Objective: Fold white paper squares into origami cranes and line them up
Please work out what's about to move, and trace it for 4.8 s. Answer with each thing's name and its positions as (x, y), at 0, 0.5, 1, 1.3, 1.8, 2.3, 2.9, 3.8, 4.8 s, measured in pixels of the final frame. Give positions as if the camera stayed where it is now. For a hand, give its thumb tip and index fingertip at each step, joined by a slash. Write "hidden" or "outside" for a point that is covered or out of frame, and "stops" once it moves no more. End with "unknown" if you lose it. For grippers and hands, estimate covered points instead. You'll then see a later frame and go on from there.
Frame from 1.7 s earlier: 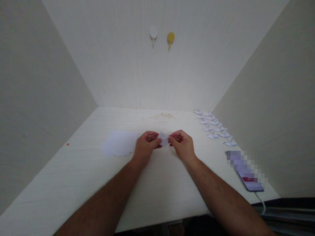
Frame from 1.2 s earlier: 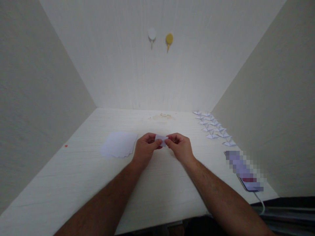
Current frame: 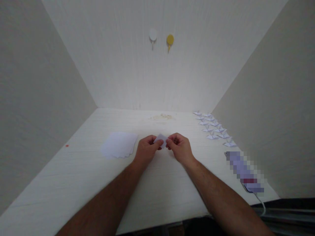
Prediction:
folded white paper square: (162, 140) (161, 139) (165, 146) (165, 147) (164, 144) (166, 147) (164, 143) stops
left hand: (164, 140)/(162, 143) (163, 139)/(161, 140) (169, 147)/(165, 149) (168, 147)/(163, 152) (165, 144)/(163, 146) (169, 146)/(163, 152) (166, 143)/(160, 148) (167, 144)/(163, 148) (165, 144)/(160, 148)

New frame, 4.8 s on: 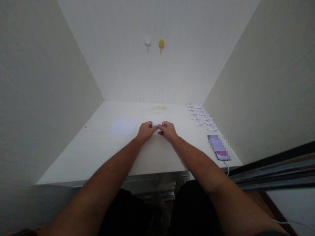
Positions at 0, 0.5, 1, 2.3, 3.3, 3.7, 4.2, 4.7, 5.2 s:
folded white paper square: (157, 127) (159, 137) (159, 133) (158, 135) (160, 133) (163, 133) (164, 134) (162, 124) (163, 123)
left hand: (158, 127)/(154, 130) (159, 135)/(154, 138) (156, 131)/(156, 135) (156, 132)/(153, 138) (160, 131)/(158, 135) (162, 131)/(159, 135) (164, 133)/(159, 137) (161, 123)/(158, 126) (163, 123)/(160, 125)
right hand: (157, 125)/(162, 127) (159, 135)/(163, 137) (161, 131)/(164, 134) (161, 134)/(163, 139) (164, 133)/(166, 131) (165, 133)/(168, 131) (165, 132)/(166, 133) (162, 121)/(164, 124) (164, 122)/(167, 119)

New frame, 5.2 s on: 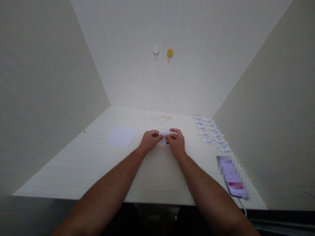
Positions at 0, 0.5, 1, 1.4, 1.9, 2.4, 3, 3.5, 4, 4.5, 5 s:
folded white paper square: (164, 136) (163, 139) (162, 139) (163, 138) (162, 139) (163, 140) (162, 140) (161, 141) stops
left hand: (164, 136)/(161, 138) (160, 135)/(160, 132) (161, 135)/(160, 132) (161, 135)/(160, 132) (162, 135)/(160, 133) (161, 137)/(160, 137) stops
right hand: (166, 136)/(170, 132) (166, 137)/(167, 136) (166, 137)/(169, 133) (165, 137)/(169, 133) (165, 137)/(164, 134) (165, 137)/(165, 136) (165, 137)/(164, 136) (164, 139)/(163, 137) (163, 140)/(163, 139) (163, 142)/(163, 141) (164, 142)/(163, 141)

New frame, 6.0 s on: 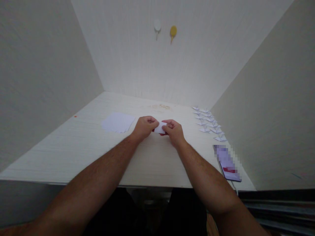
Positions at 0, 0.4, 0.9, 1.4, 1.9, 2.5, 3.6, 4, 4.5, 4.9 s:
right hand: (161, 127)/(162, 123) (162, 126)/(161, 121) (161, 127)/(162, 123) (161, 126)/(163, 128) (161, 126)/(163, 129) (162, 125)/(163, 128) (159, 128)/(162, 131) (160, 128)/(163, 132) (164, 125)/(165, 128) (163, 127)/(164, 121)

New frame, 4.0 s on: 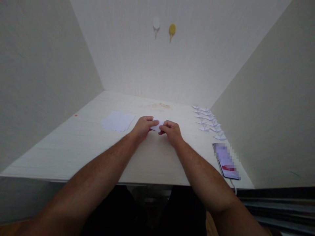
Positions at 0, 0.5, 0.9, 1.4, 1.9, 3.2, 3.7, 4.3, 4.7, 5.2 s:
left hand: (160, 123)/(153, 124) (161, 127)/(159, 127) (161, 125)/(157, 125) (158, 121)/(156, 123) (159, 122)/(157, 124) (163, 129)/(159, 130) (162, 128)/(160, 129) (161, 128)/(160, 129) (161, 127)/(159, 128) (160, 123)/(159, 125)
right hand: (159, 126)/(162, 130) (162, 123)/(164, 127) (161, 125)/(163, 120) (160, 131)/(162, 121) (160, 130)/(162, 121) (163, 127)/(164, 128) (163, 125)/(165, 125) (163, 125)/(165, 125) (161, 125)/(164, 124) (159, 124)/(162, 128)

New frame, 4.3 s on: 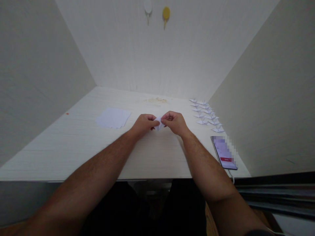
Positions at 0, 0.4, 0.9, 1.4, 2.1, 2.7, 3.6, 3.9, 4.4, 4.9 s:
folded white paper square: (158, 123) (158, 122) (157, 119) (156, 116) (155, 114) (157, 118) (152, 118) (152, 118) (152, 117) (154, 119)
left hand: (159, 124)/(158, 125) (159, 122)/(157, 123) (158, 119)/(156, 120) (156, 117)/(155, 119) (155, 115)/(152, 117) (157, 117)/(154, 119) (157, 117)/(154, 118) (156, 116)/(154, 117) (154, 113)/(149, 113) (158, 119)/(154, 119)
right hand: (160, 121)/(163, 120) (159, 121)/(162, 119) (156, 119)/(159, 123) (155, 119)/(159, 123) (155, 121)/(156, 124) (156, 121)/(155, 126) (153, 122)/(156, 128) (153, 123)/(155, 127) (155, 118)/(155, 123) (157, 118)/(158, 122)

